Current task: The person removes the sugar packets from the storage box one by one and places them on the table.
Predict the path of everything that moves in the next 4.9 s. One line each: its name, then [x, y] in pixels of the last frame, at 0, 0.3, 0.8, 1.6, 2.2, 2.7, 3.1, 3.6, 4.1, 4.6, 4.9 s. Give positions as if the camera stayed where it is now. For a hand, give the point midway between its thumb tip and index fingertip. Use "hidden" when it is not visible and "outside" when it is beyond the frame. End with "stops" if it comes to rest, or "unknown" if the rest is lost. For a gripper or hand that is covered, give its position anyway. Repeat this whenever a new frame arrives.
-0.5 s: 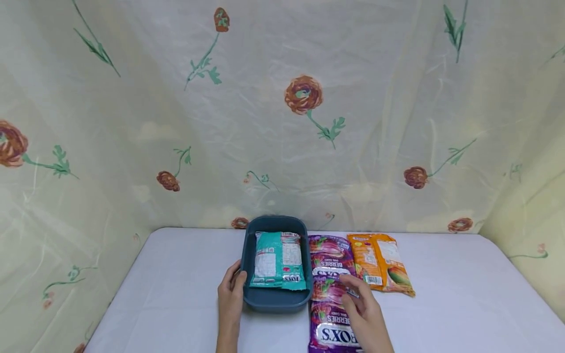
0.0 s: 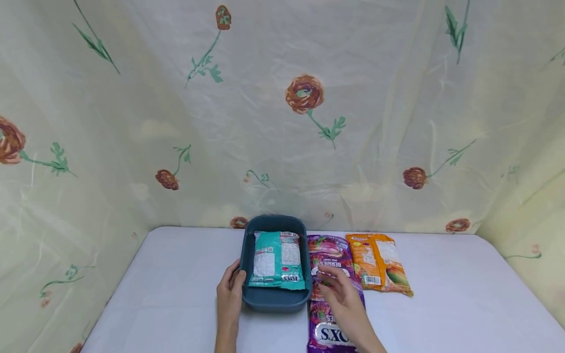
right hand: [328, 267] [318, 263] [304, 261] [295, 248] [290, 246] [288, 249] [290, 245] [291, 243] [290, 242] [291, 241] [294, 239]

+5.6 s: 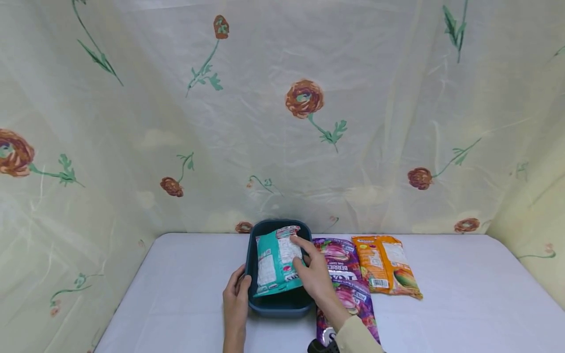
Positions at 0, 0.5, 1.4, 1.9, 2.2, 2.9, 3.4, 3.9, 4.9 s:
teal candy packet: [281, 260] [284, 265] [297, 267] [307, 271] [315, 272] [337, 279] [352, 284] [365, 290] [388, 311]
right hand: [302, 242] [307, 243] [324, 245] [333, 248] [341, 250] [364, 256] [378, 260] [391, 266] [413, 290]

